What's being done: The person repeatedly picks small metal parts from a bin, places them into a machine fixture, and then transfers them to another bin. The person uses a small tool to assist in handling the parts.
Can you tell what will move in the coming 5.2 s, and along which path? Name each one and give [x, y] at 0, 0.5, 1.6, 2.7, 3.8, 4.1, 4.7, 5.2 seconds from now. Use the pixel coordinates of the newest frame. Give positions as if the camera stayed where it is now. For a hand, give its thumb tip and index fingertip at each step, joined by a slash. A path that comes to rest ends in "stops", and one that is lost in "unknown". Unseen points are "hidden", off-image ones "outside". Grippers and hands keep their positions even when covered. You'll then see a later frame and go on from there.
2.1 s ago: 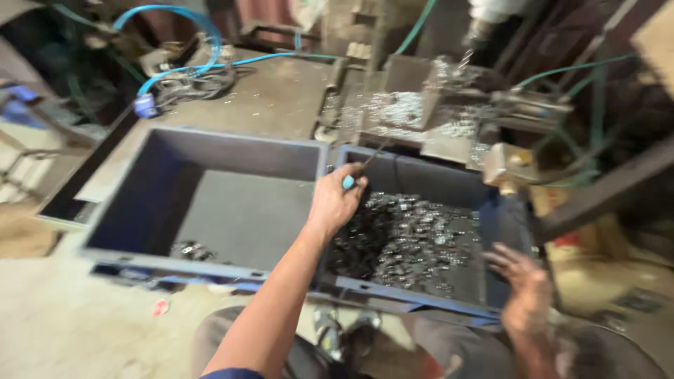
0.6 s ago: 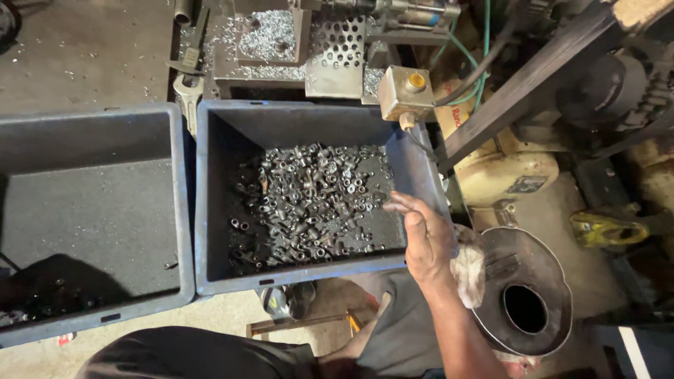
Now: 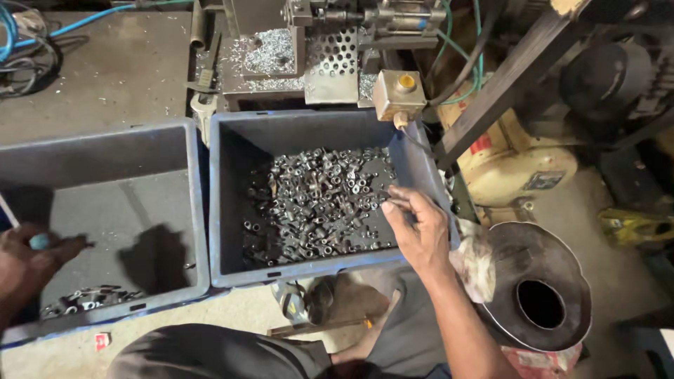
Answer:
thin metal tool with light-blue handle: [23, 226] [352, 167] [167, 218] [293, 185] [277, 192] [290, 204] [280, 37] [267, 56]
small metal rocker arm: [84, 245] [399, 203] [415, 202] [300, 215] [336, 212] [430, 167] [425, 180] [421, 179]
left hand: [86, 246]/[72, 249] [381, 205]/[370, 192] [206, 247]/[162, 218] [306, 229]/[303, 217] [287, 224]/[272, 195] [291, 226]/[285, 208] [284, 49]/[282, 39] [280, 79]/[274, 67]
right hand: [388, 206]/[394, 190] [401, 185]/[387, 190] [415, 175]/[417, 164] [320, 195]/[311, 185] [351, 198]/[347, 189] [427, 171]/[430, 165] [410, 192]/[412, 185] [407, 193]/[410, 186]

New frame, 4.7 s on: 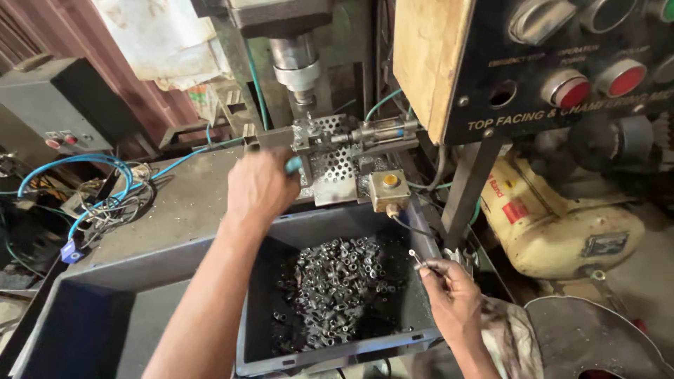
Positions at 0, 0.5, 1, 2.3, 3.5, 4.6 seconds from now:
thin metal tool with light-blue handle: [289, 164] [285, 175] [293, 245] [294, 243] [291, 239] hidden
small metal rocker arm: [418, 261] [414, 261] [394, 249] [315, 138] stops
left hand: [291, 172]/[290, 164] [295, 190]/[292, 182] [288, 261]/[287, 247] [289, 263]/[290, 245] [291, 262]/[290, 237] [110, 364]/[103, 376]
right hand: [423, 272]/[425, 265] [420, 273]/[422, 266] [421, 249]/[419, 245] [396, 183]/[404, 172] [346, 292]/[358, 267] [361, 308]/[367, 286]

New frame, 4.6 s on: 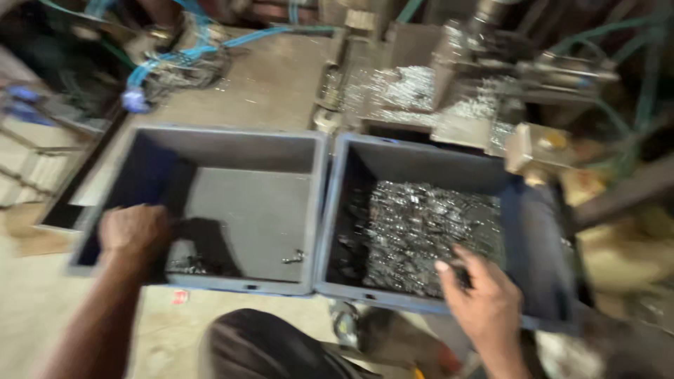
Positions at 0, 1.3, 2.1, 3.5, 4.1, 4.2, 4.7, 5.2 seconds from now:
thin metal tool with light-blue handle: hidden [191, 196] [452, 236] [454, 77] [376, 160] [373, 163] [379, 158] [380, 161]
small metal rocker arm: [476, 47] [476, 47] [476, 47] [476, 47] [448, 116] [437, 142] hidden hidden
small metal rocker arm: hidden [224, 227] [468, 247] [524, 247] [523, 249] [523, 248] [472, 122] [479, 63]
left hand: [166, 224]/[158, 232] [220, 231]/[205, 221] [452, 282]/[468, 254] [442, 83]/[439, 77] [369, 167]/[365, 153] [366, 177]/[363, 161] [372, 176]/[369, 159] [373, 178]/[371, 161]
right hand: [444, 265]/[458, 246] [436, 263]/[450, 243] [460, 256]/[458, 240] [515, 255]/[516, 250] [521, 256]/[522, 250] [526, 255]/[527, 249] [482, 127]/[482, 125] [487, 73]/[492, 77]

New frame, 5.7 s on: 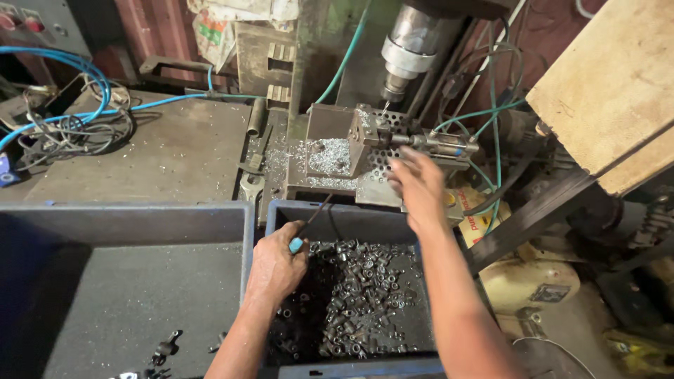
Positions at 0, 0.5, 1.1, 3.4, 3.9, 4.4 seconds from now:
thin metal tool with light-blue handle: [311, 221] [311, 220] [176, 284] [337, 281] [336, 284] [316, 306]
left hand: [304, 240]/[301, 221] [309, 237]/[307, 218] [174, 326]/[169, 313] [339, 323]/[331, 263] [337, 320]/[332, 282] [323, 317]/[321, 291]
right hand: [398, 164]/[403, 149] [433, 201]/[448, 182] [421, 306]/[434, 280] unknown

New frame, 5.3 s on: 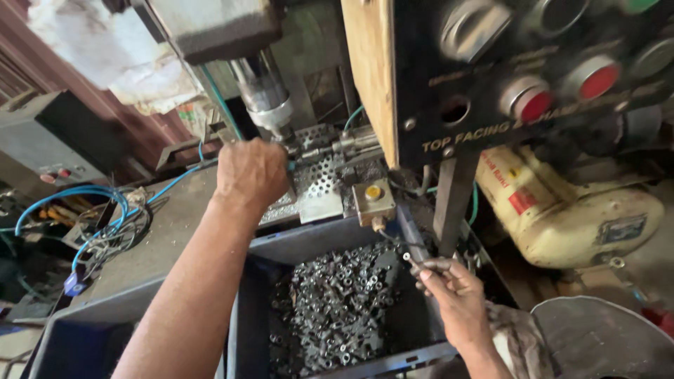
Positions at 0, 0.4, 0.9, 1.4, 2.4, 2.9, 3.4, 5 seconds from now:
thin metal tool with light-blue handle: [289, 164] [300, 157] [260, 190] [285, 268] [284, 268] [273, 263] [165, 315] [171, 315]
small metal rocker arm: [414, 263] [412, 262] [412, 260] [349, 241] [292, 151] stops
left hand: [272, 167]/[269, 173] [280, 167]/[279, 172] [274, 201]/[270, 194] [278, 286]/[278, 270] [280, 283]/[280, 269] [274, 275]/[271, 263] [181, 330]/[178, 322] [207, 339]/[195, 327]
right hand: [425, 275]/[422, 267] [426, 270]/[424, 262] [428, 263]/[427, 258] [387, 241]/[383, 233] [337, 178]/[343, 168] [370, 198]/[378, 179] [392, 304]/[398, 278] [393, 298]/[399, 277]

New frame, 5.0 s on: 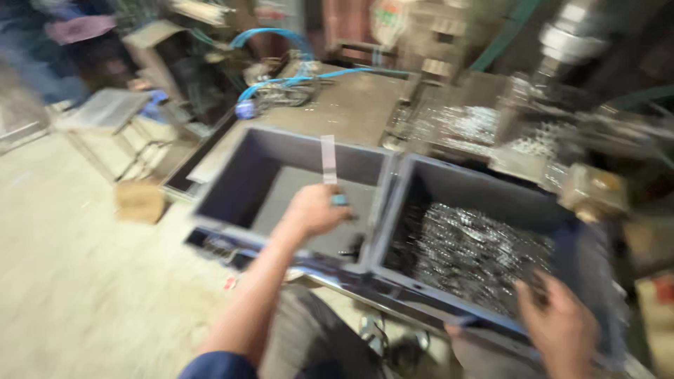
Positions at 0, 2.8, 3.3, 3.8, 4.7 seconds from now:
thin metal tool with light-blue handle: [332, 176] [469, 238] [454, 262] [476, 196] [497, 108]
left hand: [351, 212]/[340, 197] [454, 283]/[464, 232] [446, 282]/[449, 261] [475, 210]/[475, 192] [488, 124]/[483, 117]

